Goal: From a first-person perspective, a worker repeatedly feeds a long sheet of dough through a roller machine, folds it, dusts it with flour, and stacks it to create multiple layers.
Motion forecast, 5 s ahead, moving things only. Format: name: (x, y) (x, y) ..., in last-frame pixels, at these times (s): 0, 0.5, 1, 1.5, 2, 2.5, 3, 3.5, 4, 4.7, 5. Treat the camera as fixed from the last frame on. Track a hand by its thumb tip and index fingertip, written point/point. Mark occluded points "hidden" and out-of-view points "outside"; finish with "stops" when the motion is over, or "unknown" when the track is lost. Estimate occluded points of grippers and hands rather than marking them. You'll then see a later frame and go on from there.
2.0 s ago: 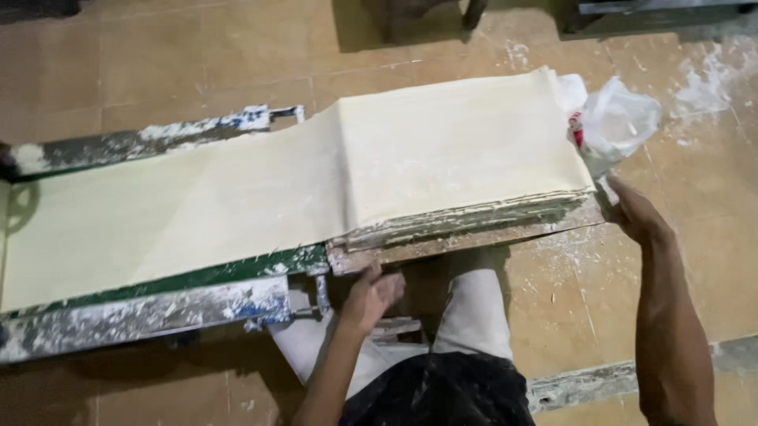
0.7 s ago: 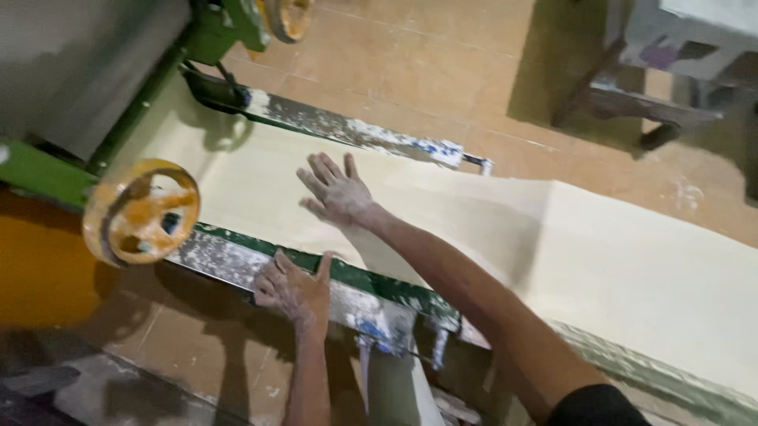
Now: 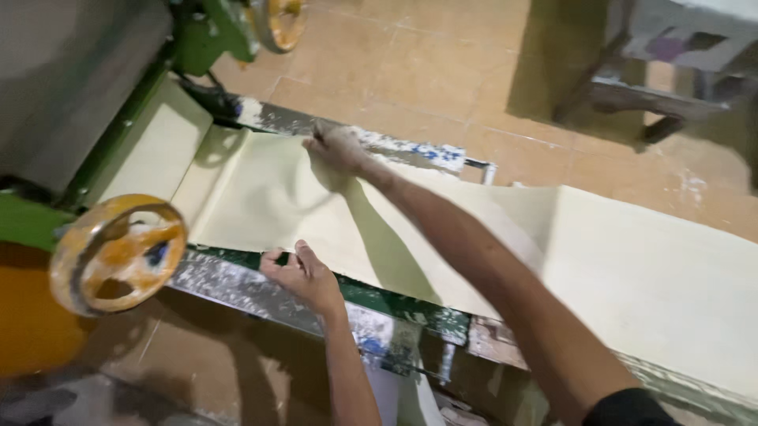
long pale dough sheet: (415, 243) (443, 234) (505, 258) (527, 264) (522, 262) (530, 265) (519, 256) (516, 260) (502, 261) (500, 259) (486, 256)
left hand: (303, 251)/(286, 257) (719, 372)/(718, 369) outside outside outside (592, 238)/(565, 225) (607, 270)/(600, 219) outside/(662, 365) (597, 300)/(586, 256) (612, 269)/(625, 236) (606, 247)/(602, 211)
right hand: (307, 145)/(312, 144) (659, 171)/(651, 159) outside outside outside outside outside outside (726, 303)/outside (704, 287)/(715, 267) (618, 283)/(616, 250)

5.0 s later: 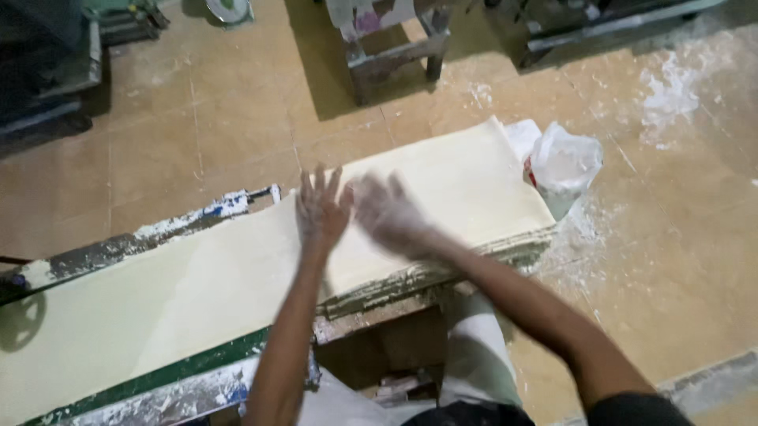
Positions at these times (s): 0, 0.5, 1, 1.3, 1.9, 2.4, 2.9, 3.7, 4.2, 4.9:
long pale dough sheet: (290, 260) (291, 264) (257, 266) (241, 271) (234, 285) (186, 279) (269, 258) (302, 253) (306, 249) (301, 260)
left hand: (355, 201)/(340, 177) (362, 247)/(354, 216) (218, 331)/(188, 325) (155, 364)/(125, 397) (145, 342)/(120, 361) (376, 253)/(377, 247) (496, 248)/(505, 246) (575, 271)/(561, 266) (589, 273)/(568, 264) (311, 203)/(279, 199)
right hand: (369, 223)/(365, 198) (399, 227)/(394, 197) (203, 293)/(201, 267) (91, 306)/(89, 287) (91, 261)/(104, 255) (307, 149)/(299, 140) (426, 146)/(407, 136) (478, 133)/(469, 128) (495, 127)/(487, 123) (488, 143)/(501, 138)

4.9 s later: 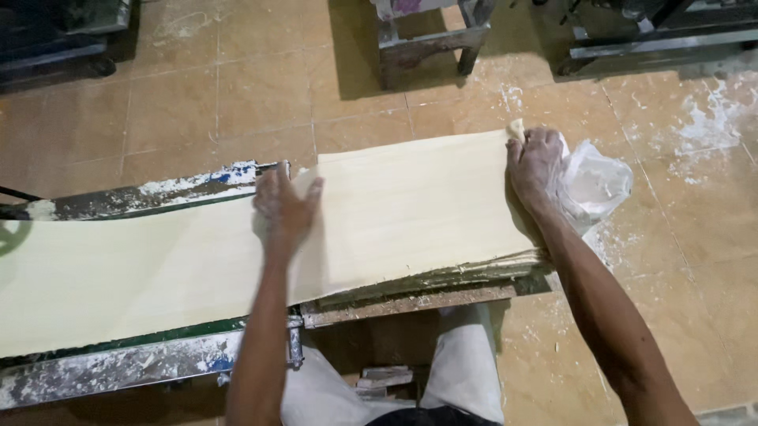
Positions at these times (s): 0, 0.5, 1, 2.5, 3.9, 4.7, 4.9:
long pale dough sheet: (302, 243) (298, 243) (295, 243) (284, 252) (231, 262) (227, 238) (234, 240)
left hand: (320, 186)/(288, 177) (352, 175)/(343, 163) (366, 183)/(354, 156) (345, 215)/(318, 183) (120, 325)/(114, 326) (447, 258)/(450, 244) (462, 257)/(461, 244)
right hand: (513, 149)/(527, 146) (522, 148)/(527, 136) (573, 194)/(577, 194) (406, 200)/(410, 178) (106, 229)/(118, 223) (387, 130)/(384, 123) (393, 140)/(394, 136)

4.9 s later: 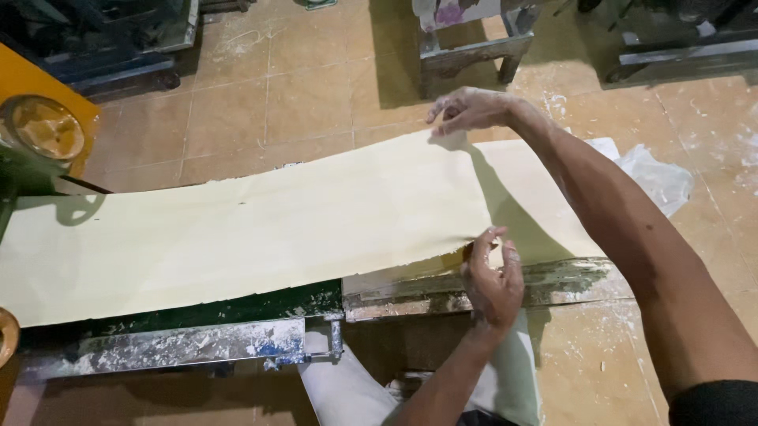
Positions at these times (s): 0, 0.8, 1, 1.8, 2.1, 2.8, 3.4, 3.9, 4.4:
long pale dough sheet: (290, 225) (318, 219) (331, 222) (355, 228) (352, 227) (335, 239) (322, 238) (327, 238) (332, 243)
left hand: (506, 248)/(505, 236) (602, 284)/(602, 276) (624, 289)/(617, 281) (650, 313)/(630, 297) (641, 329)/(635, 298) (430, 219)/(406, 185) (403, 208)/(380, 183) (405, 217)/(402, 186) (428, 189)/(427, 164)
right hand: (439, 137)/(440, 134) (510, 133)/(502, 127) (523, 135)/(520, 128) (569, 136)/(570, 128) (502, 177)/(513, 146) (619, 188)/(622, 183) (566, 202)/(572, 195) (399, 194)/(416, 172) (448, 208)/(448, 179)

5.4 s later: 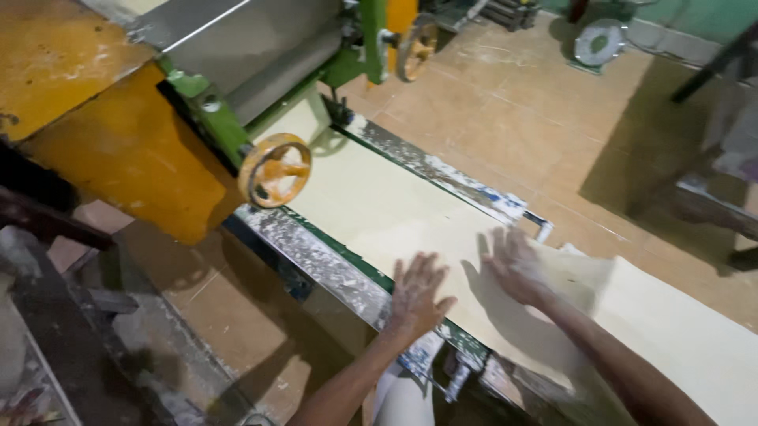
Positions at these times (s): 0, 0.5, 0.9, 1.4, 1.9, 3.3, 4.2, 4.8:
long pale dough sheet: (474, 260) (466, 250) (458, 246) (456, 250) (506, 236) (569, 302) (561, 304) (579, 316)
left hand: (457, 309)/(448, 278) (351, 246)/(316, 240) (335, 231)/(330, 230) (392, 213)/(364, 200) outside outside outside (680, 353)/(656, 293)
right hand: (484, 265)/(497, 241) (374, 174)/(382, 163) (374, 163)/(379, 160) (447, 131)/(446, 136) (736, 257)/(727, 248) outside outside outside

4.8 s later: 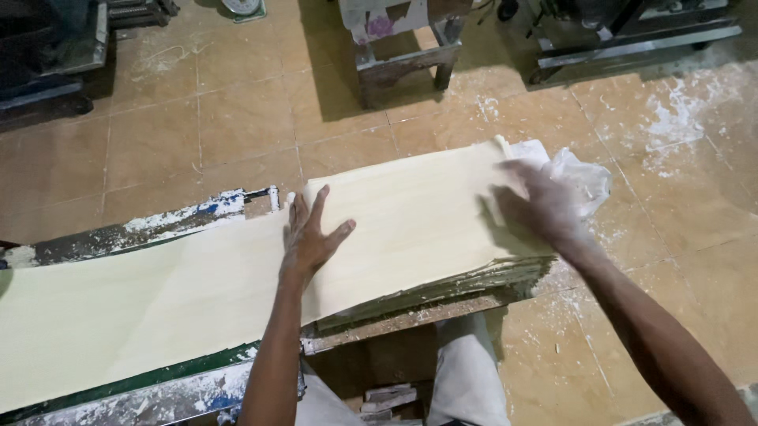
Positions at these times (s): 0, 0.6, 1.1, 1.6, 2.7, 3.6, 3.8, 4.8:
long pale dough sheet: (290, 260) (268, 271) (280, 271) (273, 270) (312, 260) (286, 269) (288, 266) (248, 279)
left hand: (359, 224)/(327, 192) (346, 251)/(330, 219) (349, 261)/(335, 227) (371, 261)/(364, 226) (400, 234)/(381, 206) (284, 221)/(275, 205) (295, 212)/(290, 199) (276, 283)/(259, 262)
right hand: (495, 202)/(498, 178) (567, 192)/(574, 187) (568, 194)/(570, 190) (425, 213)/(439, 179) (444, 233)/(462, 197) (483, 182)/(503, 165) (493, 177)/(512, 177) (311, 243)/(321, 205)

